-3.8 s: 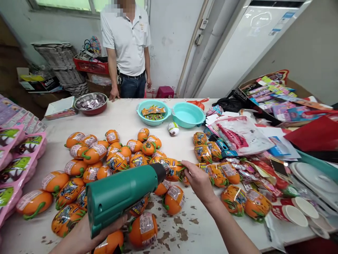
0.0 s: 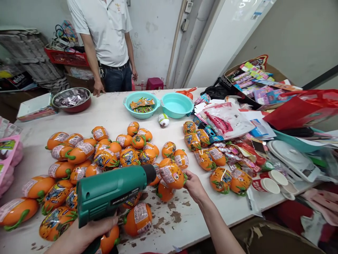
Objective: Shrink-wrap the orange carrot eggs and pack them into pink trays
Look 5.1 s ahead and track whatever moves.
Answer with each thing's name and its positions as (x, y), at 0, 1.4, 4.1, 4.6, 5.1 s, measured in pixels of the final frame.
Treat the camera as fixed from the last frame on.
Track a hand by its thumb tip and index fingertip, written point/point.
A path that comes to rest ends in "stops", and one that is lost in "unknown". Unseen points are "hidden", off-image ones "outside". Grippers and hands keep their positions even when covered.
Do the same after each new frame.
green heat gun: (112, 190) (134, 176) (131, 196) (104, 189) hidden
orange carrot egg: (172, 174) (160, 139) stops
left hand: (119, 214)/(115, 218) (141, 193)/(133, 201) (129, 214)/(129, 211) (110, 220)/(113, 190) unknown
right hand: (177, 179)/(180, 176) (182, 159)/(185, 156) (168, 156)/(168, 151) unknown

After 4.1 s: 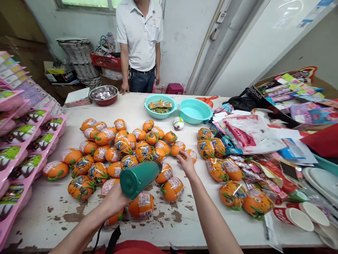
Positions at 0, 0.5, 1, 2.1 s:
green heat gun: (139, 178) (120, 164) hidden (122, 152)
left hand: (136, 190)/(136, 189) (122, 188)/(127, 167) unknown

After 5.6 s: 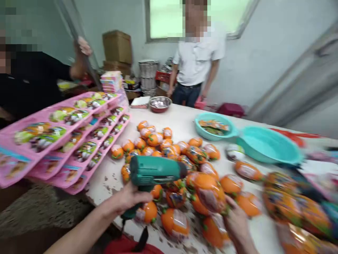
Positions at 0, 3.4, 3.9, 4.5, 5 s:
green heat gun: hidden hidden (196, 234) (201, 230) (209, 209)
orange carrot egg: (209, 192) (273, 233) (247, 206) (244, 206) (241, 209)
right hand: (218, 200)/(218, 196) (308, 249)/(293, 234) (257, 217)/(251, 208) (249, 219)/(244, 211) (257, 213)/(253, 207)

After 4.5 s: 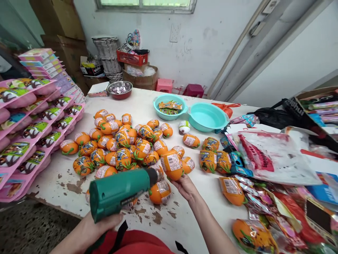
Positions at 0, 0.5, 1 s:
green heat gun: (120, 192) (128, 174) (129, 149)
orange carrot egg: (172, 165) (169, 167) (162, 147)
left hand: (125, 207)/(118, 216) (130, 193)/(122, 202) (139, 163)/(134, 167)
right hand: (172, 173)/(173, 169) (178, 167)/(179, 164) (167, 153)/(169, 151)

